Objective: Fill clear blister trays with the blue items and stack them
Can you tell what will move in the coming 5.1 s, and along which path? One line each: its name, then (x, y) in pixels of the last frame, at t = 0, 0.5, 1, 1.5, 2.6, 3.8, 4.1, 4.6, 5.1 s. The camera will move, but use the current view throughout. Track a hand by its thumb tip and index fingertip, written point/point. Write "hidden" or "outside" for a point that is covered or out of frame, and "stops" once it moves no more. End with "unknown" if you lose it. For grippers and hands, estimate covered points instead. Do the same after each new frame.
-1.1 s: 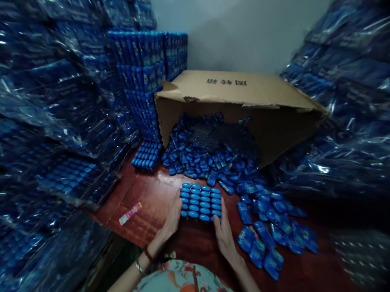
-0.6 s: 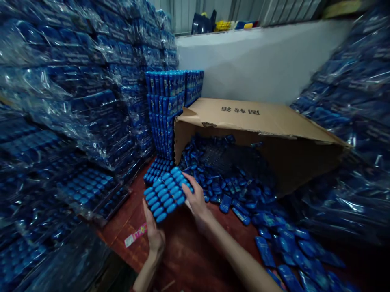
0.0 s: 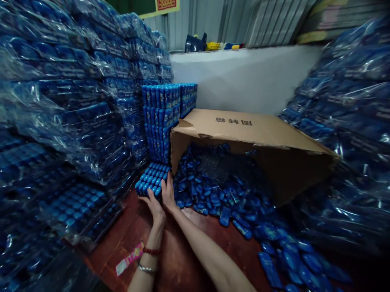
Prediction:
empty clear blister tray: hidden hidden (211, 232) (223, 255) (232, 277) stops
small blue oblong item: hidden hidden hidden hidden hidden (184, 223) (185, 223) (207, 245) (206, 252)
small blue oblong item: hidden hidden hidden hidden hidden (234, 272) (238, 271) (232, 259) (231, 261)
right hand: (165, 179)/(169, 170) (199, 178)/(202, 167) (219, 240)/(210, 230) (224, 247)/(219, 233) (223, 220)/(221, 209) (235, 285)/(233, 261) (240, 275)/(236, 263) (235, 263)/(240, 263) (234, 264)/(238, 263)

